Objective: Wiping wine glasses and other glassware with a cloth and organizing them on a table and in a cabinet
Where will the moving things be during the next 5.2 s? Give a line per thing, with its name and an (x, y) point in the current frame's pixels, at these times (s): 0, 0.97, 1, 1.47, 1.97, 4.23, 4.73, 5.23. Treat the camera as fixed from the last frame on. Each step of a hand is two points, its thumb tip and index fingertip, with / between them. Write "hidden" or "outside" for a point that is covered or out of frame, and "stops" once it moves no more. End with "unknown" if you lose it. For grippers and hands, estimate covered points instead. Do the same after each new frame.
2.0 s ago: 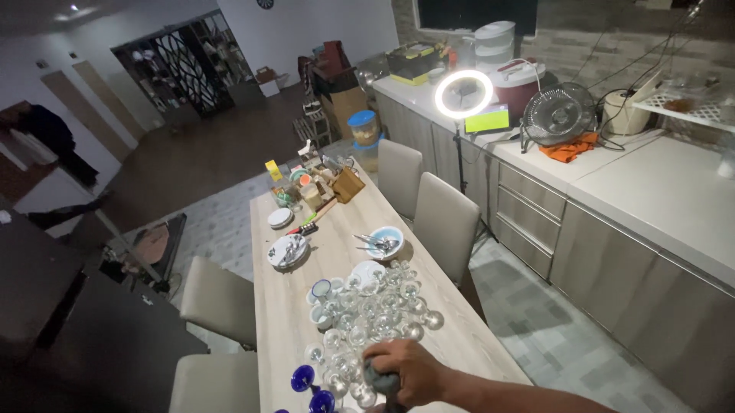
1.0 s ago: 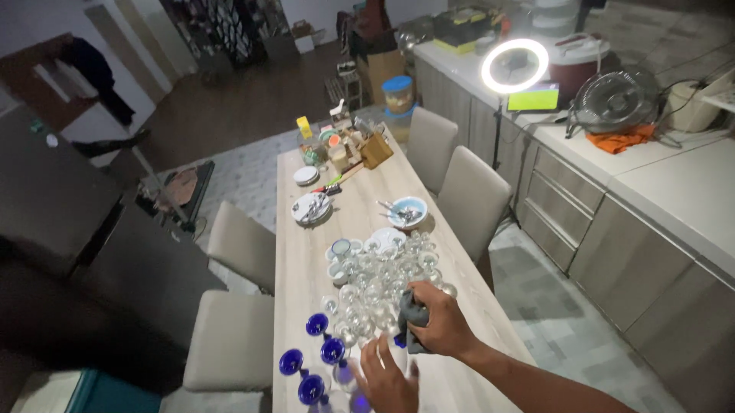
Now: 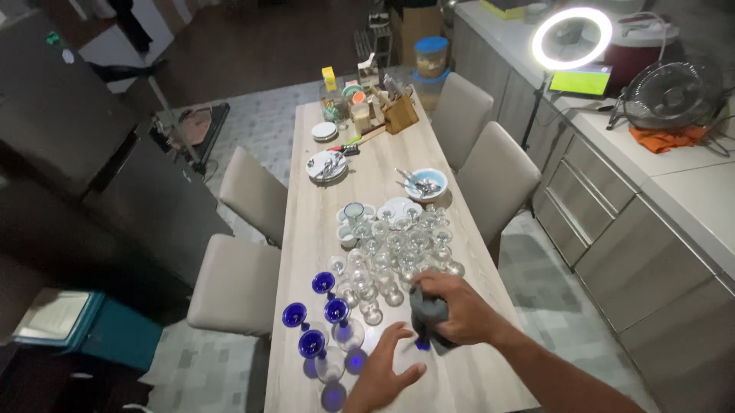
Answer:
blue-stemmed wine glass: (421, 343) (401, 337) (401, 336) (407, 366) (403, 339) (456, 325) (461, 314) (454, 299)
grey cloth with yellow underside: (428, 313) (423, 315) (423, 314) (422, 344) (431, 325) (456, 306) (454, 301) (457, 297)
left hand: (422, 366)/(413, 336) (409, 358)/(392, 331) (406, 356)/(390, 330) (410, 391)/(415, 365) (405, 363)/(382, 326) unknown
right hand: (427, 314)/(426, 309) (419, 327)/(412, 282) (417, 325)/(410, 276) (419, 350)/(412, 331) (423, 318)/(422, 299) (466, 284)/(453, 279) (461, 270)/(459, 270) (457, 258)/(455, 270)

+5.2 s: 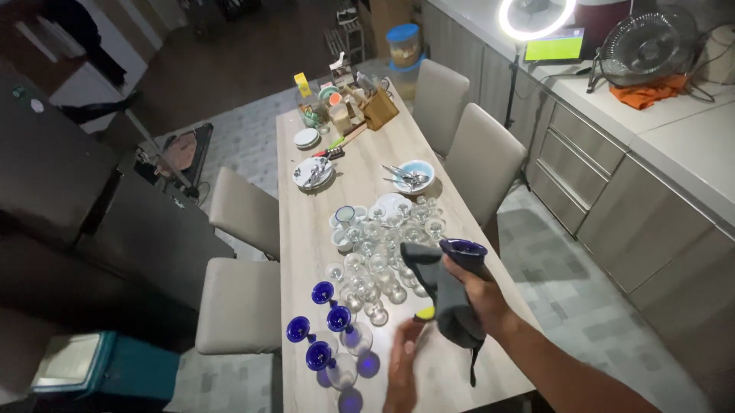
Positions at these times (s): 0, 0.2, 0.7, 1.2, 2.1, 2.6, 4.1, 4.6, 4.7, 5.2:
blue-stemmed wine glass: (446, 301) (436, 303) (439, 300) (423, 329) (389, 322) (401, 332) (411, 325) (419, 327) (422, 327) (434, 358)
grey cloth with yellow underside: (448, 298) (430, 296) (438, 305) (442, 353) (430, 335) (443, 359) (444, 358) (447, 358) (446, 359) (462, 376)
left hand: (415, 343)/(423, 318) (464, 363)/(419, 319) (402, 341)/(403, 326) (422, 317)/(410, 281) (354, 299)/(346, 279) (375, 302)/(372, 282) (417, 282)/(382, 260) (428, 298)/(400, 278) (427, 296)/(407, 289) (445, 350)/(437, 317)
right hand: (443, 259)/(443, 271) (423, 263)/(423, 272) (428, 271)/(427, 276) (419, 326)/(410, 321) (424, 384)/(434, 317) (418, 358)/(408, 341) (415, 346)/(412, 348) (423, 328)/(435, 333) (425, 331)/(435, 333) (427, 356)/(423, 339)

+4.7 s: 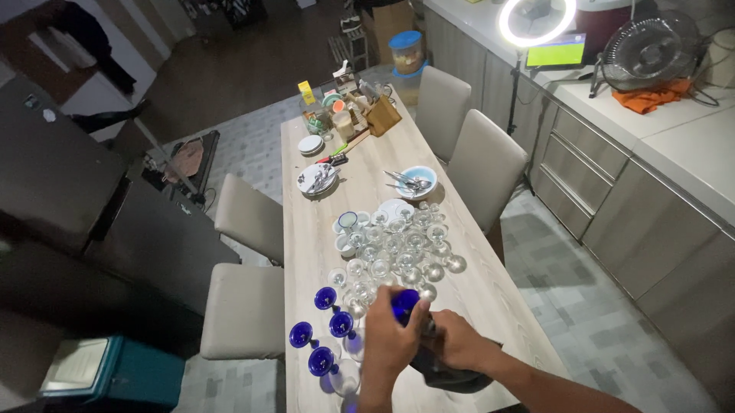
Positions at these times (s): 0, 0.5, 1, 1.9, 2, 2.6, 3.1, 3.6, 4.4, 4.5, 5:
blue-stemmed wine glass: (424, 333) (435, 363) (384, 354) (382, 325) (384, 330) (380, 322) (383, 324) (381, 329) (392, 332) (390, 323) (385, 332)
grey cloth with yellow underside: (449, 365) (465, 382) (435, 363) (408, 333) (421, 332) (405, 342) (416, 331) (398, 329) (427, 334) (436, 355) (447, 348)
left hand: (428, 301)/(408, 295) (444, 355)/(437, 322) (343, 303)/(349, 298) (339, 300)/(359, 305) (335, 301)/(350, 313) (349, 298)/(363, 302) (340, 302)/(356, 302) (354, 305)/(376, 294) (350, 311)/(369, 320) (345, 311)/(367, 321) (344, 310)/(371, 320)
right hand: (427, 337)/(438, 338) (430, 362)/(426, 345) (439, 404)/(407, 356) (424, 356)/(410, 321) (424, 335)/(416, 325) (427, 353)/(403, 337) (417, 339)/(403, 327) (425, 342)/(404, 314) (431, 344)/(422, 323) (432, 335)/(420, 327) (452, 333)/(451, 350)

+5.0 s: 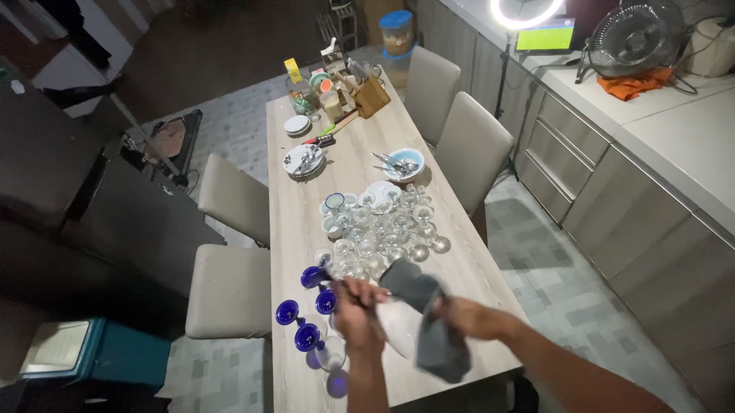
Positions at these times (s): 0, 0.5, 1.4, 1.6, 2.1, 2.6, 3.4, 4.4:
blue-stemmed wine glass: (371, 306) (396, 306) (420, 317) (421, 317) (395, 317) (423, 321) (410, 320) (419, 323)
grey cloth with yellow underside: (431, 321) (442, 345) (452, 340) (444, 338) (445, 329) (450, 339) (460, 331) (441, 345)
left hand: (331, 285)/(357, 294) (379, 286)/(400, 288) (419, 287)/(408, 280) (417, 302)/(413, 303) (358, 307)/(357, 302) (413, 321)/(414, 318) (369, 293)/(366, 298) (409, 295)/(409, 289)
right hand: (436, 306)/(434, 323) (410, 335)/(410, 322) (418, 326)/(424, 324) (422, 328)/(425, 321) (432, 348)/(426, 301) (436, 332)/(428, 323) (474, 343)/(438, 330) (411, 344)/(398, 333)

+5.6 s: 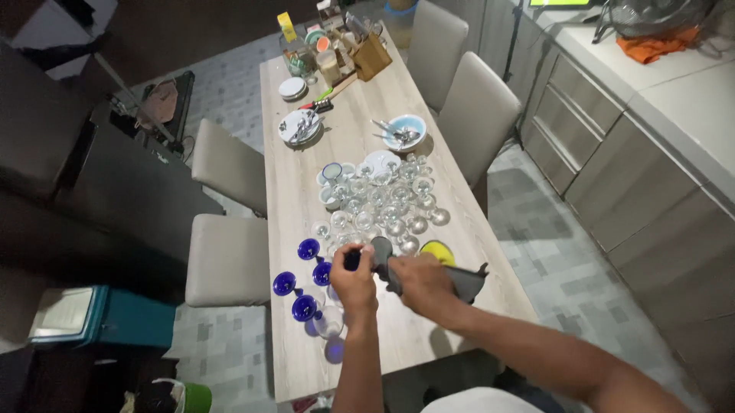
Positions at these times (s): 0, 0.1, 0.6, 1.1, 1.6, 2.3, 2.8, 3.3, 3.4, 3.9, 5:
blue-stemmed wine glass: (402, 279) (402, 278) (419, 310) (394, 294) (428, 306) (493, 255) (532, 239) (503, 244) (485, 238) (477, 257) (489, 279)
grey cloth with yellow underside: (436, 279) (432, 279) (437, 333) (414, 290) (438, 331) (488, 254) (550, 211) (545, 229) (533, 235) (514, 246) (529, 264)
left hand: (370, 248)/(361, 247) (375, 250)/(365, 248) (410, 290)/(410, 285) (362, 271)/(342, 279) (429, 288)/(420, 266) (533, 288)/(451, 231) (556, 268)/(493, 214) (498, 268)/(492, 240) (480, 261)/(473, 231) (470, 278)/(458, 269) (504, 283)/(488, 288)
right hand: (405, 292)/(393, 269) (406, 295)/(394, 274) (410, 315)/(408, 308) (405, 319)/(405, 272) (415, 316)/(427, 313) (498, 209)/(485, 230) (589, 180)/(554, 199) (543, 228)/(530, 213) (513, 216)/(510, 207) (491, 232)/(490, 229) (524, 242)/(489, 226)

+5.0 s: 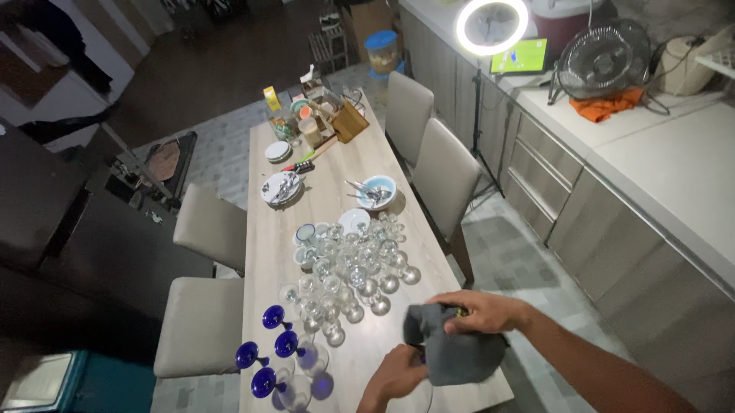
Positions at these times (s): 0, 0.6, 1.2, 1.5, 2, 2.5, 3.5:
blue-stemmed wine glass: (421, 360) (432, 345) (432, 340) (435, 330) (436, 341) (436, 333) (398, 290)
grey cloth with yellow underside: (455, 346) (464, 332) (464, 332) (463, 324) (434, 302) (429, 300) (435, 328)
left hand: (439, 363)/(427, 367) (440, 352)/(418, 357) (443, 350)/(427, 351) (446, 348)/(421, 320) (443, 376)/(441, 353) (466, 351)/(453, 316) (417, 336)/(379, 297)
right hand: (444, 326)/(423, 303) (448, 284)/(451, 282) (451, 322)/(446, 309) (448, 307)/(448, 295) (456, 307)/(431, 291) (433, 279)/(429, 280) (431, 340)/(428, 339)

